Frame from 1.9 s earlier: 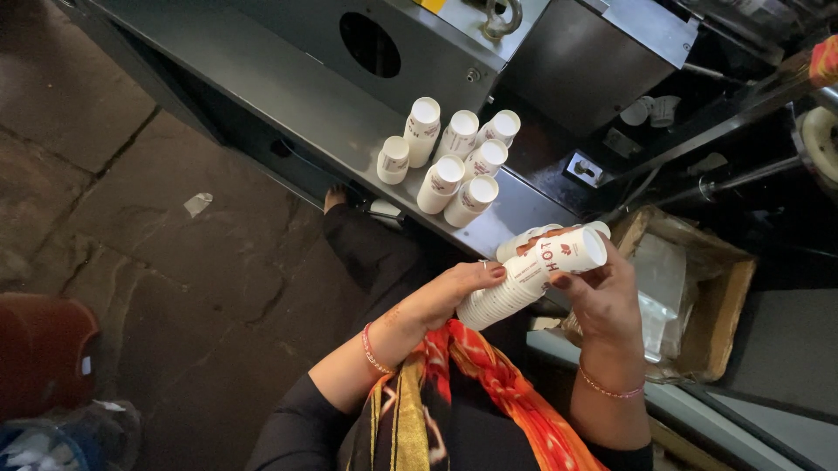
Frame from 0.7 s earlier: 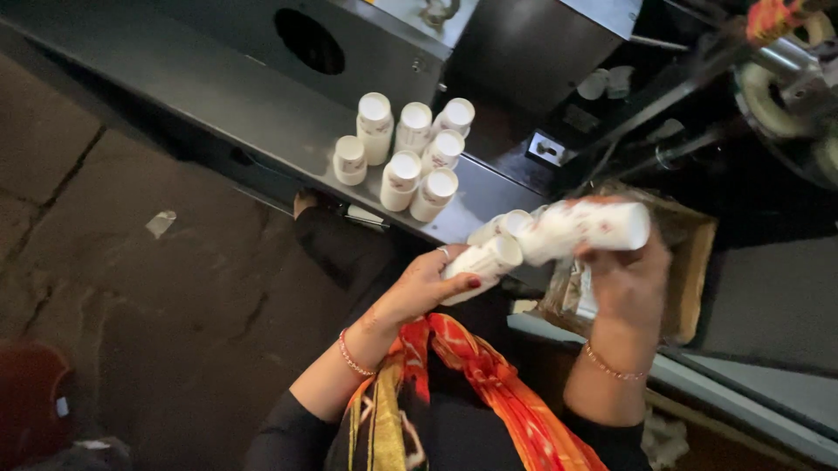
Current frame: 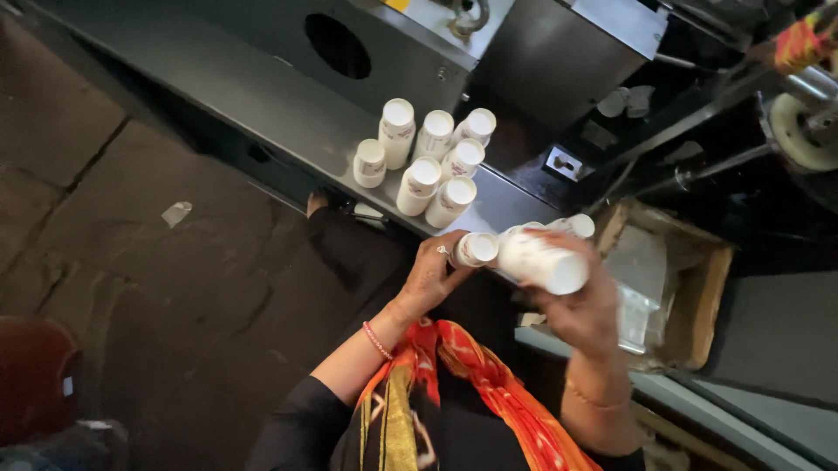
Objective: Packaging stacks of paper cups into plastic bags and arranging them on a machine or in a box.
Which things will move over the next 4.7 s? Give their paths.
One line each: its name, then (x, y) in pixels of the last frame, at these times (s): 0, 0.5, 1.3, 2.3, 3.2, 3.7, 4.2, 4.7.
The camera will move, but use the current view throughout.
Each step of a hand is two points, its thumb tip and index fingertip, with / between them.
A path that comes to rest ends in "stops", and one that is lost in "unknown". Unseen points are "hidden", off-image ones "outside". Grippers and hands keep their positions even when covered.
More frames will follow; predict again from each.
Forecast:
tall paper cup stack: (530, 259) (482, 228) (471, 225) (480, 216) stops
short paper cup stack: (369, 164) (369, 164) (372, 164) (422, 246) (374, 162) stops
clear plastic bag: hidden hidden hidden hidden hidden hidden (648, 280) (602, 350)
left hand: (478, 266)/(475, 238) (458, 252)/(452, 241) (390, 184)/(366, 151) (430, 269)/(423, 231) (363, 211)/(355, 202) (419, 254)/(417, 246) (476, 280)/(477, 273) (587, 313)/(588, 294)
right hand: (519, 284)/(547, 243) (489, 241)/(500, 213) (484, 230)/(486, 222) (509, 233)/(527, 229) (532, 239)/(543, 228) (625, 270)/(624, 259) (652, 267)/(651, 254) (602, 303)/(604, 293)

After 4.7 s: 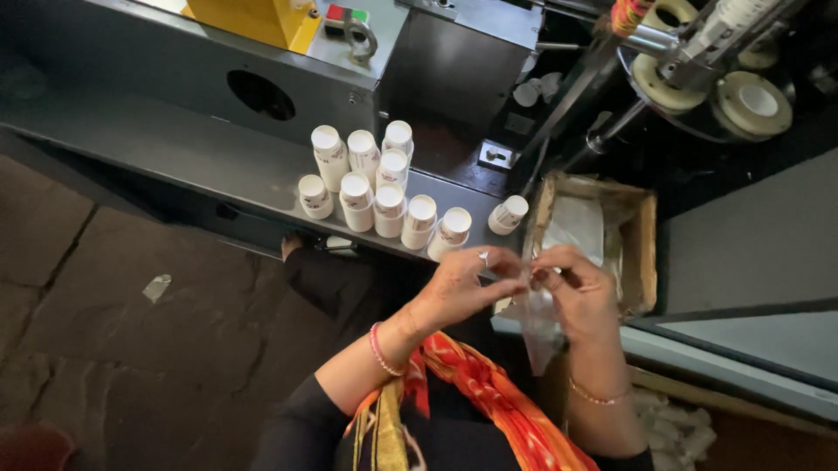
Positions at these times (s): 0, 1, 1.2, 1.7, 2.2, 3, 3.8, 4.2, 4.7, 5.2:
tall paper cup stack: (449, 233) (449, 233) (449, 233) (440, 304) (466, 333) (637, 415) hidden hidden hidden hidden
short paper cup stack: (508, 215) (508, 215) (508, 215) (508, 215) (508, 215) (513, 210) (517, 219) (320, 18) (320, 28) (320, 28)
clear plastic bag: (540, 314) (475, 307) (483, 301) (451, 313) (466, 325) (637, 415) hidden hidden hidden hidden
clear plastic bag: hidden hidden hidden hidden hidden hidden (561, 248) (615, 245) (503, 292) (515, 326)
left hand: (521, 284)/(519, 268) (478, 333)/(470, 328) (451, 282)/(458, 280) (425, 280)/(426, 281) (451, 281)/(463, 279) (501, 216)/(497, 213) (516, 239)/(510, 210) (325, 54)/(306, 53) (496, 269)/(492, 261) (480, 293)/(493, 276)
right hand: (538, 273)/(537, 264) (458, 281)/(464, 281) (483, 253)/(481, 254) (455, 262)/(457, 261) (484, 268)/(482, 260) (649, 332)/(644, 321) (563, 239)/(568, 237) (629, 263)/(620, 265) (536, 287)/(524, 279) (479, 289)/(478, 278)

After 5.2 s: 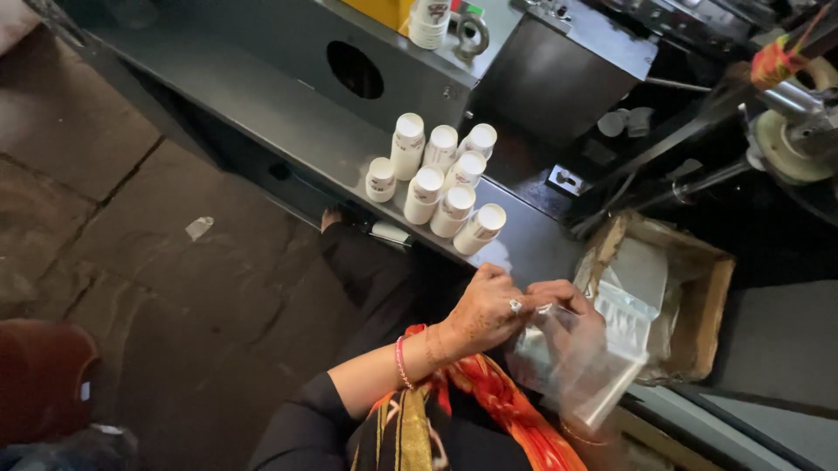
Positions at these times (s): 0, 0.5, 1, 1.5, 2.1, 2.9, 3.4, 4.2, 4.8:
tall paper cup stack: (479, 229) (479, 229) (479, 229) (469, 289) (511, 362) outside hidden hidden hidden
tall paper cup stack: (463, 171) (463, 171) (463, 171) (463, 171) (463, 171) (463, 171) (463, 171) (464, 174) (472, 235)
clear plastic bag: (576, 360) (504, 339) (516, 272) (478, 295) (526, 343) outside hidden hidden hidden
clear plastic bag: hidden hidden hidden hidden hidden (619, 277) (595, 317) (453, 317) (493, 330)
left hand: (530, 314)/(551, 301) (503, 307)/(492, 316) (482, 256)/(494, 252) (448, 274)/(449, 269) (512, 351)/(519, 315) outside (546, 279)/(545, 269) (451, 282)/(438, 286) (464, 330)/(483, 313)
right hand: (531, 310)/(532, 298) (515, 311)/(516, 311) (521, 221)/(519, 224) (479, 265)/(485, 250) (571, 267)/(564, 259) (598, 275)/(599, 261) (621, 294)/(614, 291) (467, 186)/(478, 172) (505, 281)/(507, 268)

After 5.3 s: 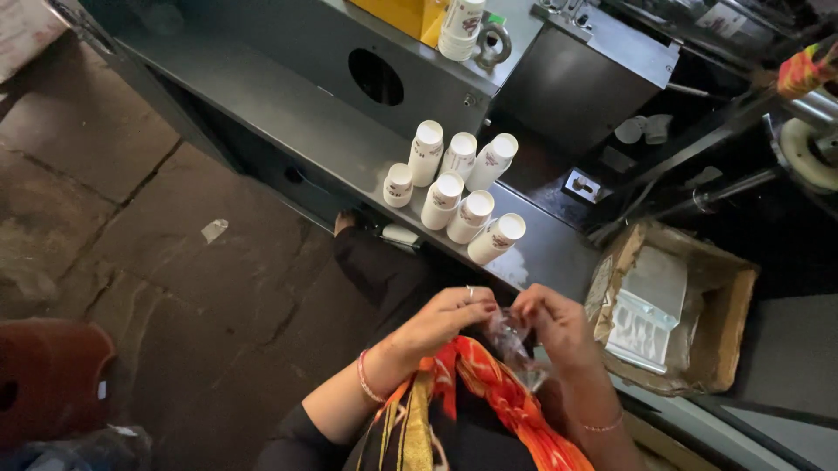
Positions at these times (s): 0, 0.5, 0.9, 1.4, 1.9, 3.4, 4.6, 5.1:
tall paper cup stack: (496, 239) (496, 239) (496, 269) (495, 350) (500, 341) (499, 338) (495, 332) (492, 326)
clear plastic bag: (513, 345) (535, 296) (542, 290) (494, 340) (495, 340) (491, 341) (488, 337) (485, 333)
left hand: (493, 312)/(493, 320) (501, 286)/(507, 284) (468, 266)/(468, 268) (504, 265)/(510, 259) (511, 308)/(524, 281) (504, 289)/(525, 272) (496, 283)/(514, 263) (491, 279)/(510, 258)
right hand: (527, 307)/(520, 314) (533, 257)/(532, 262) (504, 255)/(501, 254) (506, 303)/(499, 295) (571, 319)/(535, 306) (535, 316)/(543, 294) (521, 318)/(536, 280) (517, 331)/(529, 285)

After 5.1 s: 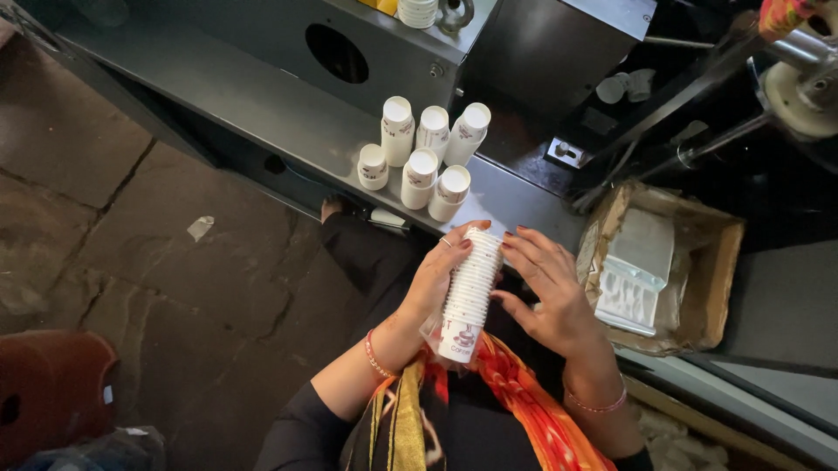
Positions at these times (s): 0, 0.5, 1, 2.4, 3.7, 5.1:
tall paper cup stack: (469, 294) (467, 290) (467, 288) (459, 357) (408, 321) (465, 357)
clear plastic bag: (465, 302) (463, 298) (464, 296) (459, 357) (410, 321) (472, 339)
left hand: (467, 247)/(486, 224) (465, 243)/(483, 220) (462, 238)/(481, 217) (450, 397)/(469, 355) (409, 361)/(420, 302) (482, 362)/(494, 310)
right hand: (496, 298)/(504, 249) (490, 301)/(499, 253) (486, 303)/(494, 257) (480, 328)/(452, 295) (403, 234)/(374, 229) (502, 284)/(496, 284)

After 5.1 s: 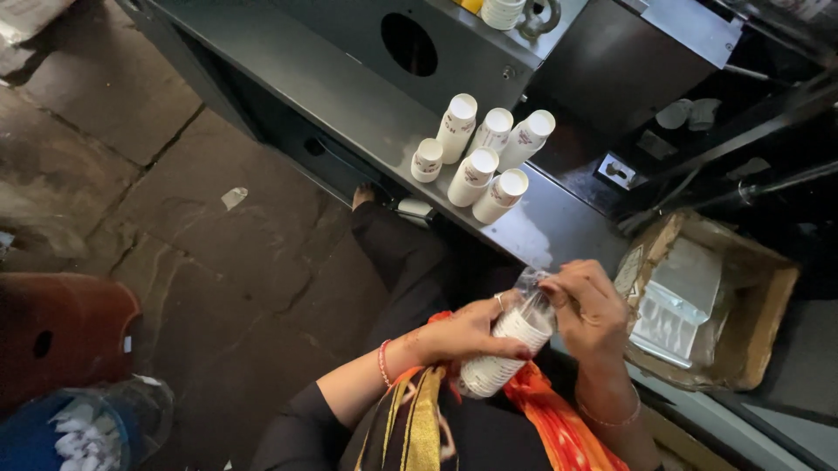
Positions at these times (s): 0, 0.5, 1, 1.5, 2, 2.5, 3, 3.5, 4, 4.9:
tall paper cup stack: (505, 351) (615, 383) hidden hidden hidden hidden hidden hidden hidden hidden
tall paper cup stack: (526, 137) (526, 137) (526, 137) (551, 194) (528, 228) (530, 226) (526, 216) stops
clear plastic bag: (515, 334) (615, 383) hidden hidden hidden hidden hidden hidden hidden hidden
clear plastic bag: hidden hidden hidden hidden hidden hidden hidden (664, 273) (595, 322) (559, 339)
left hand: (524, 357)/(538, 310) (551, 305)/(550, 298) (502, 200)/(504, 190) (514, 208)/(504, 209) (514, 207)/(504, 206) (511, 207)/(510, 201) (491, 237)/(489, 232) (517, 265)/(516, 261) (574, 286)/(579, 259) (540, 272)/(536, 281)
right hand: (553, 284)/(546, 284) (646, 405)/(648, 385) (606, 248)/(599, 235) (536, 200)/(556, 179) (527, 246)/(542, 218) (520, 246)/(539, 214) (640, 256)/(647, 233) (656, 279)/(664, 281) (633, 315)/(630, 310) (609, 326)/(592, 321)

